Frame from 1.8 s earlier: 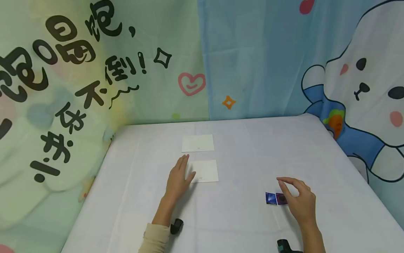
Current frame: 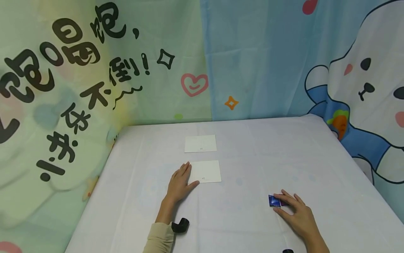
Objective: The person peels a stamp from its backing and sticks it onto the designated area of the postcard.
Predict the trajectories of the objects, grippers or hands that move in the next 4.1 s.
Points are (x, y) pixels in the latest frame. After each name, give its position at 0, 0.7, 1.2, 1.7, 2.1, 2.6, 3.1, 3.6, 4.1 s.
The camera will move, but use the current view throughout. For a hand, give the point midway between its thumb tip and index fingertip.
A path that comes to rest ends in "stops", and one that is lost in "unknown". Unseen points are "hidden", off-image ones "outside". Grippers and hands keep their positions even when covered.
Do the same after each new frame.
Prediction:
blue stamp: (275, 201) (273, 203) (273, 203) (272, 203) (269, 204) (267, 205) (263, 202) (253, 191) (242, 191)
white stamp backing paper: hidden hidden hidden hidden hidden hidden (264, 202) (253, 191) (243, 191)
right hand: (280, 198) (279, 200) (278, 201) (277, 201) (276, 201) (276, 200) (271, 193) (261, 183) (251, 183)

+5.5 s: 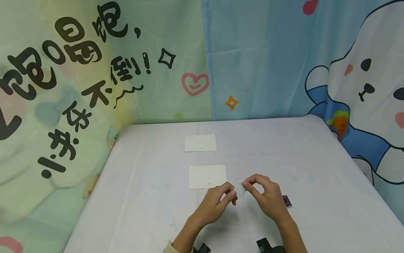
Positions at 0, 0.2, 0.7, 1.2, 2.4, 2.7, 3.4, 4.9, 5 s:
blue stamp: (240, 190) (239, 190) (238, 189) (235, 189) (233, 188) (233, 188) (230, 186) (228, 184) (228, 184)
white stamp backing paper: (240, 190) (239, 190) (238, 189) (236, 189) (234, 188) (233, 188) (231, 186) (230, 184) (231, 182)
left hand: (242, 191) (242, 191) (244, 191) (243, 190) (240, 190) (240, 189) (236, 185) stops
right hand: (250, 182) (250, 182) (246, 182) (239, 184) (236, 182) (236, 180) (239, 181) stops

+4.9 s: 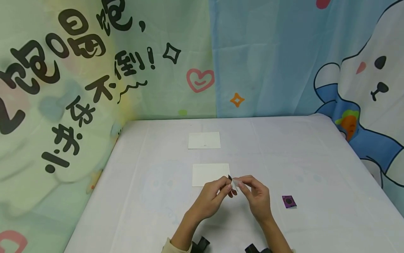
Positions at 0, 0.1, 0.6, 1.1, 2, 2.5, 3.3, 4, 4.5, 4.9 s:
white stamp backing paper: (235, 183) (236, 182) (240, 179) (244, 178) (270, 170) (289, 172) (298, 182) (298, 185) stops
right hand: (244, 180) (246, 179) (250, 177) (254, 175) (279, 166) (301, 170) (310, 180) (311, 186) (311, 186) (312, 180)

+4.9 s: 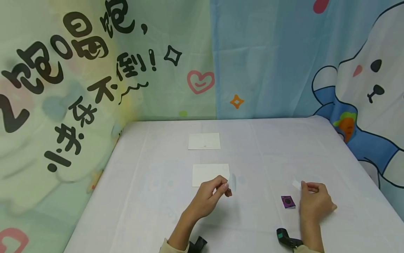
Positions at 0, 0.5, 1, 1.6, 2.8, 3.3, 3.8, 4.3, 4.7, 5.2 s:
blue stamp: (232, 182) (231, 182) (230, 182) (230, 182) (226, 182) (225, 184) (223, 179) (224, 166) (224, 168) (224, 169)
left hand: (236, 185) (235, 185) (234, 184) (233, 185) (226, 175) (227, 176) (225, 172) (228, 160) stops
right hand: (310, 181) (262, 171) (242, 175) (243, 178) (237, 184) (235, 186) (235, 182) (238, 167) (235, 171) (236, 171)

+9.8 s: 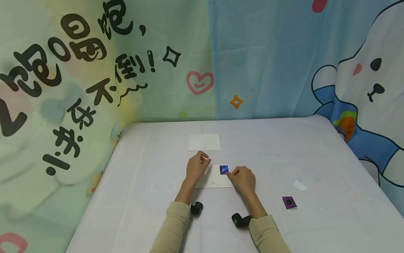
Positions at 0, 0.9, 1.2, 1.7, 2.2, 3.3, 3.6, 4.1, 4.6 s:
blue stamp: (224, 169) (224, 169) (224, 170) (224, 168) (222, 169) (222, 169) (223, 169) (223, 169) (212, 168)
white postcard: (212, 176) (212, 176) (212, 176) (212, 176) (212, 176) (212, 176) (212, 176) (212, 175) (200, 176)
left hand: (217, 157) (212, 173) stops
right hand: (237, 173) (235, 173) (228, 174) (226, 176) (225, 171) (225, 169) (230, 169) (232, 176) (219, 177)

